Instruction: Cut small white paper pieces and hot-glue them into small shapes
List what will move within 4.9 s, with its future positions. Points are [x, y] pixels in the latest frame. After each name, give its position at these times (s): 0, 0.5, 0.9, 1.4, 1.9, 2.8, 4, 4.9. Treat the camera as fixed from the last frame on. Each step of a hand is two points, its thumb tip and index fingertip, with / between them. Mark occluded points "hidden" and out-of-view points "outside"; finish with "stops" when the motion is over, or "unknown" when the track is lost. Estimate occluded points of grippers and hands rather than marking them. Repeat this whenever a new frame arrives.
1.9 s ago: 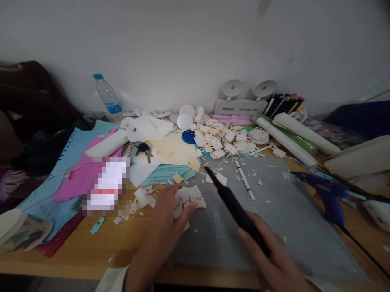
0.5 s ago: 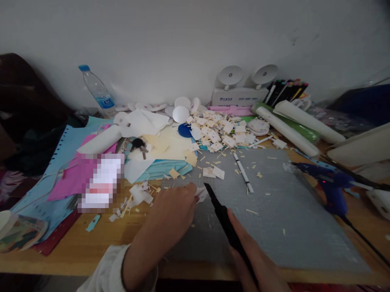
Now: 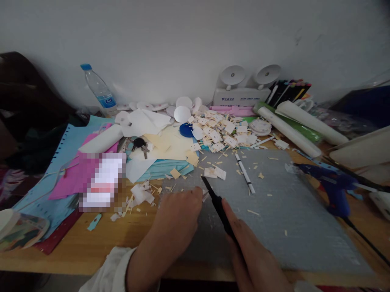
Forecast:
black utility knife: [223, 217] [219, 219] [218, 229] [217, 224] [219, 232] [228, 234] [251, 234] [228, 235]
white paper sheet with black scribble: [204, 196] [201, 193] [200, 190] [201, 190] [203, 193] [166, 192] [143, 153] [143, 153]
narrow white paper strip: hidden hidden hidden hidden [215, 204] [215, 204] [205, 200] [203, 201]
left hand: [196, 200]/[196, 204] [196, 195]/[193, 200] [194, 192]/[192, 197] [196, 194]/[193, 199] [198, 195]/[196, 200] [167, 176]/[161, 185] [198, 204]/[199, 204] [201, 207]/[200, 211]
right hand: [232, 237]/[228, 201] [228, 248]/[225, 211] [231, 254]/[225, 219] [223, 244]/[218, 209] [233, 258]/[224, 219] [238, 251]/[229, 216] [252, 254]/[251, 218] [243, 258]/[229, 221]

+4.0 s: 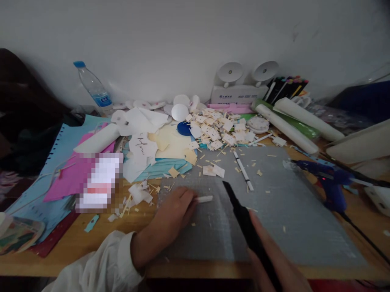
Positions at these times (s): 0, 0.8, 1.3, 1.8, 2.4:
black utility knife: [250, 232] [225, 233] [222, 230] [240, 201] [260, 168]
narrow white paper strip: [204, 199] [201, 200] [200, 200] [193, 187] hidden
left hand: [197, 203]/[198, 202] [199, 206]/[199, 210] [198, 204]/[198, 208] [189, 190]/[190, 192] [188, 166]/[189, 155]
right hand: [251, 251]/[250, 215] [242, 256]/[228, 219] [244, 264]/[224, 218] unknown

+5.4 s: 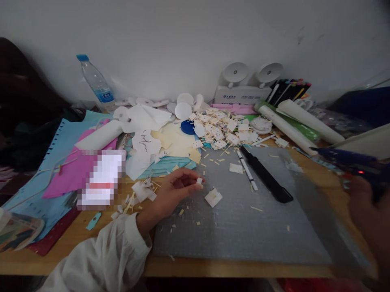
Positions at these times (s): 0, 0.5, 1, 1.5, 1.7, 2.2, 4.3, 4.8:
blue hot glue gun: hidden [267, 167] [256, 180] [252, 182] [252, 183] [253, 187] [292, 174] [313, 174]
left hand: [201, 187]/[199, 178] [196, 177]/[195, 171] [202, 182]/[201, 177] [203, 185]/[202, 181] [203, 185]/[201, 182] [202, 184]/[201, 181] [203, 187]/[203, 183] [203, 187]/[203, 182]

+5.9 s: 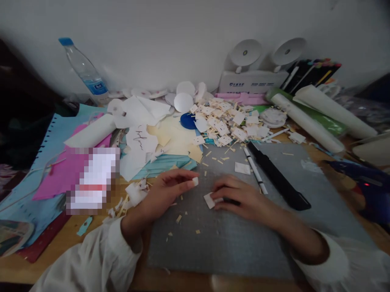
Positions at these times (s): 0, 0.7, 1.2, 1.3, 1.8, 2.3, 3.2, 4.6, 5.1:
tiny white paper square: [196, 181] [214, 197] [214, 196] [213, 197] hidden hidden hidden hidden hidden
left hand: [196, 182]/[197, 177] [208, 199]/[216, 198] [206, 204]/[222, 206] [203, 203]/[217, 203] [196, 189]/[211, 190] [207, 199]/[208, 197] [195, 188]/[201, 187] [126, 162]/[130, 162] [73, 175]/[80, 184]
right hand: [217, 208]/[211, 201] [222, 201]/[222, 198] [222, 200]/[223, 198] [222, 202]/[224, 198] [223, 200]/[222, 199] [222, 195]/[223, 197] [232, 198]/[212, 189] [250, 167]/[244, 165] [253, 168]/[245, 164]

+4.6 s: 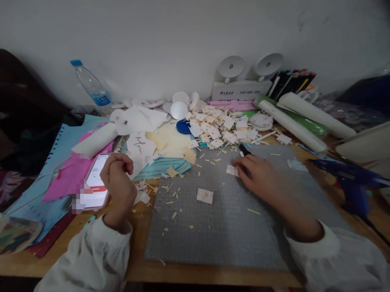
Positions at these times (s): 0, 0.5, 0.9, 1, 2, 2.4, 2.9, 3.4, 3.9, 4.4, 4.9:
small torn white paper scrap: hidden hidden hidden hidden [204, 201] [207, 211] [222, 237] [228, 196] [212, 196] [189, 183] [187, 182]
white paper offcut: hidden hidden hidden hidden hidden hidden [203, 227] [131, 191] hidden hidden hidden
left hand: [126, 164]/[129, 163] [82, 174]/[88, 182] [115, 173]/[117, 175] [137, 185]/[134, 182] [195, 202]/[194, 213] [205, 211]/[204, 226] [202, 223]/[196, 244] [135, 179]/[123, 195] [213, 200]/[213, 197] [191, 183]/[188, 183] [186, 180]/[189, 180]
right hand: [239, 167]/[234, 165] [242, 167]/[235, 165] [240, 168]/[234, 166] [240, 169]/[234, 166] [208, 209]/[209, 213] [208, 213]/[214, 227] [216, 233]/[232, 248] [229, 190]/[236, 210] [215, 195]/[218, 213] [233, 168]/[235, 187] [226, 167]/[229, 170]

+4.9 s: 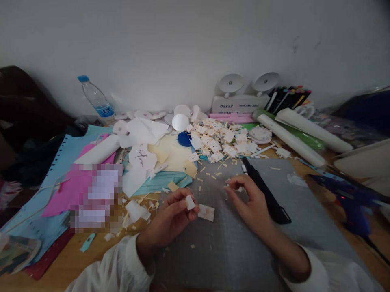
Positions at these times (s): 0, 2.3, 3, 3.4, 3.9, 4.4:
blue hot glue gun: [347, 195] hidden [256, 197] [254, 196] [254, 198] [254, 201]

